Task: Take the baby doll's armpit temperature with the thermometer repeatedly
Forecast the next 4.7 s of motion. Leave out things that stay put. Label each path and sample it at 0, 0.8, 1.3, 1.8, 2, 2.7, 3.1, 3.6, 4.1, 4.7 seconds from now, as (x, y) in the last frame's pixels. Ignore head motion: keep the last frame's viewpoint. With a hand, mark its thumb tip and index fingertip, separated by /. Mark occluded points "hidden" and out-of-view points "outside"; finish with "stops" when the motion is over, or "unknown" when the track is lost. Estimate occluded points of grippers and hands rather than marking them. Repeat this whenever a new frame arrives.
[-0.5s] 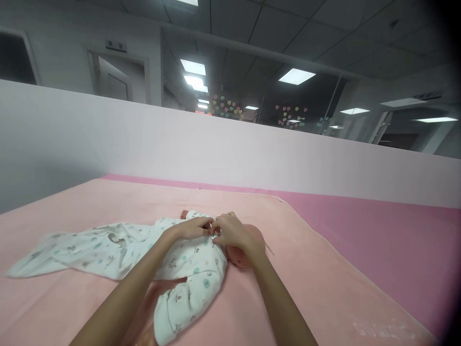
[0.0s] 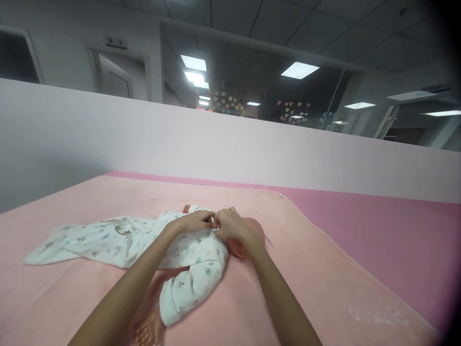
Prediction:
white patterned baby onesie: (176, 250) (168, 252) (170, 247) (175, 248) (173, 245) (168, 245) stops
left hand: (214, 225)/(214, 227) (201, 227)/(210, 222) (200, 226)/(209, 223) (210, 229)/(213, 228) (203, 229)/(207, 228) (196, 226)/(199, 229) (194, 231)/(195, 230) (203, 224)/(197, 230) (203, 225)/(200, 229) (200, 222)/(197, 230)
right hand: (222, 229)/(220, 232) (220, 231)/(218, 234) (222, 232)/(219, 232) (222, 231)/(220, 230) (222, 230)/(220, 230) (202, 225)/(201, 228) (203, 228)/(202, 230) (206, 228)/(203, 232) (205, 228)/(202, 231) (203, 225)/(203, 230)

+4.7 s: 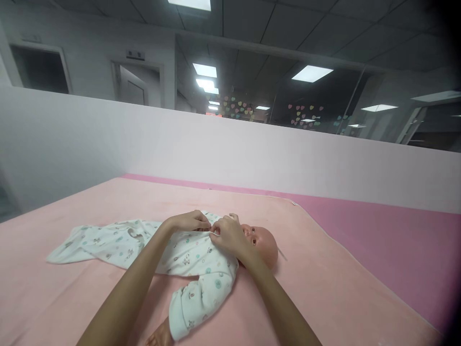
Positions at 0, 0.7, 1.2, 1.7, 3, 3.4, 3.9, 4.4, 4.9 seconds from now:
left hand: (211, 229)/(207, 237) (206, 236)/(210, 235) (207, 233)/(209, 234) (207, 231)/(209, 235) (188, 235)/(192, 237) (191, 233)/(191, 238) (184, 235)/(191, 240) (190, 231)/(199, 229) (190, 237)/(201, 221)
right hand: (214, 232)/(213, 237) (213, 232)/(212, 238) (217, 230)/(214, 234) (212, 231)/(215, 236) (196, 236)/(195, 234) (193, 237)/(192, 237) (194, 237)/(192, 237) (194, 235)/(192, 233) (193, 234)/(192, 233)

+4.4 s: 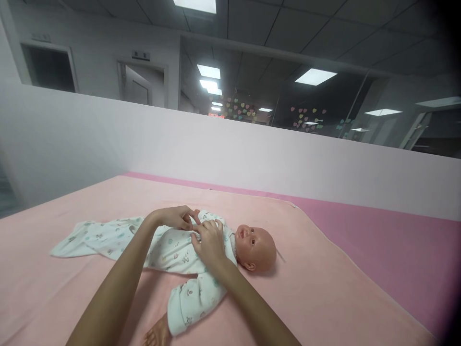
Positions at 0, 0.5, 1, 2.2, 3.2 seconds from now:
left hand: (190, 230)/(199, 228) (190, 236)/(201, 221) (186, 232)/(198, 226) (193, 234)/(199, 230) (179, 232)/(186, 225)
right hand: (194, 234)/(192, 232) (193, 232)/(192, 231) (195, 232)/(193, 233) (191, 237)/(194, 235) (204, 228)/(202, 230)

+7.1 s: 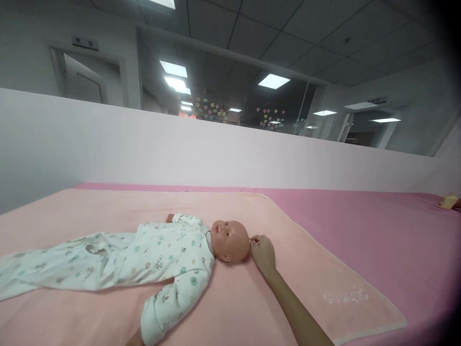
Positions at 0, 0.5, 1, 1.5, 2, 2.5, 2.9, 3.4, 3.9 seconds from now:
glass thermometer with blue end: (252, 241) (253, 233) (191, 180) (195, 188) (206, 187) (198, 187) stops
right hand: (254, 241)/(251, 240) (261, 236)/(260, 238) (215, 186)/(211, 187) (223, 185)/(222, 184) (236, 182)/(235, 177) (233, 187)/(228, 183) (231, 183)/(225, 187) (226, 184)/(222, 191) (229, 183)/(224, 191)

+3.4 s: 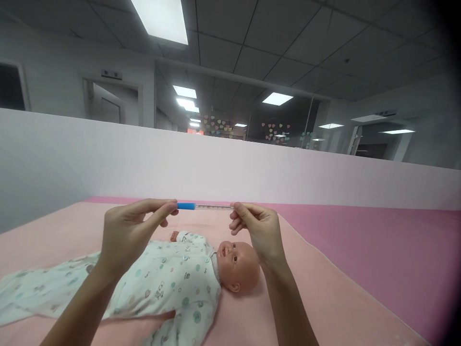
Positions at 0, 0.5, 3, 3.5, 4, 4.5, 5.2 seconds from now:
glass thermometer with blue end: (205, 207) (208, 208) (278, 197) (233, 203) (259, 207) (268, 205) (270, 279)
right hand: (236, 204)/(231, 212) (239, 203)/(234, 211) (270, 198)/(268, 205) (246, 203)/(247, 209) (264, 198)/(264, 205) (277, 215)/(280, 219) (279, 287)/(276, 289)

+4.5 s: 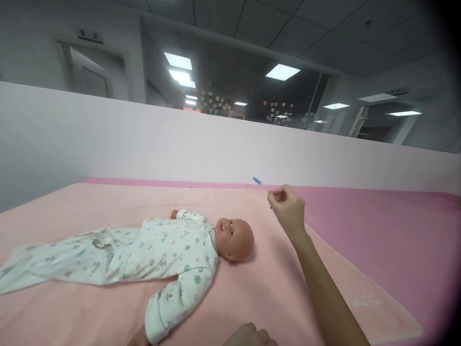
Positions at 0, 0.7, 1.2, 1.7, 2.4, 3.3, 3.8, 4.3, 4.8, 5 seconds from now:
glass thermometer with blue end: (264, 185) (262, 250) stops
white patterned baby onesie: (153, 252) (153, 252) (153, 252) (143, 248) (149, 245) (147, 246) (149, 247) (148, 244) stops
left hand: (255, 272)/(256, 267) outside (233, 250)/(235, 252) (200, 227)/(198, 235) (202, 230)/(199, 237) (204, 234)/(200, 241) (203, 234)/(201, 242) (204, 235)/(202, 242) (201, 232)/(200, 238) (202, 231)/(199, 238)
right hand: (271, 195)/(274, 198) (269, 257)/(266, 258) (267, 242)/(267, 246) (206, 231)/(208, 235) (206, 234)/(207, 235) unknown

